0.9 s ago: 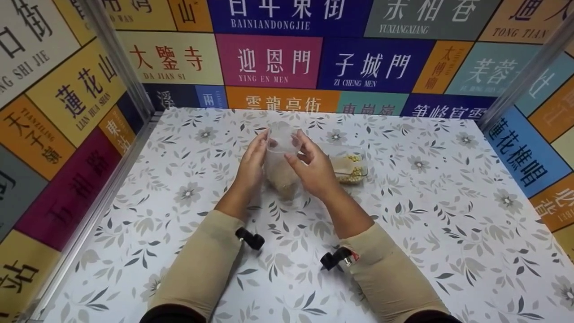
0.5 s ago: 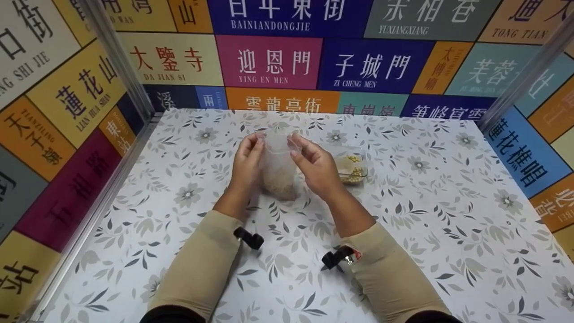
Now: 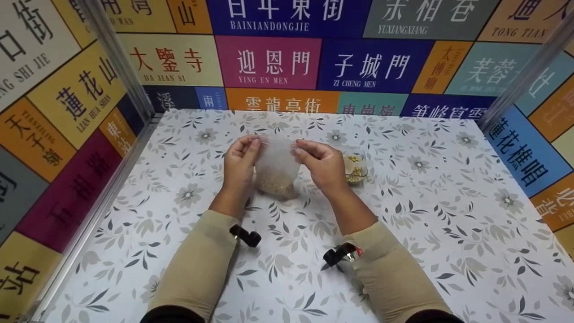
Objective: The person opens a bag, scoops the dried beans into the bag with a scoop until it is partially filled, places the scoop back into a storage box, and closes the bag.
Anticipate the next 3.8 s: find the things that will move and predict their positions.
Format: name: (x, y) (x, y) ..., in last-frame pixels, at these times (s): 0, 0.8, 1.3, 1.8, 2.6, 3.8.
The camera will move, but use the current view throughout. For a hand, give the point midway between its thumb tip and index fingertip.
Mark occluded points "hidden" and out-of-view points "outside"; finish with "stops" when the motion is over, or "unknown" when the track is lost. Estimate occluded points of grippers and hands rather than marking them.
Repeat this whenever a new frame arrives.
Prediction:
translucent zip bag with dried beans: (277, 167) (281, 166) (281, 167) (282, 168) (285, 171) (286, 175)
left hand: (264, 135) (266, 135) (267, 136) (268, 136) (280, 142) (290, 147)

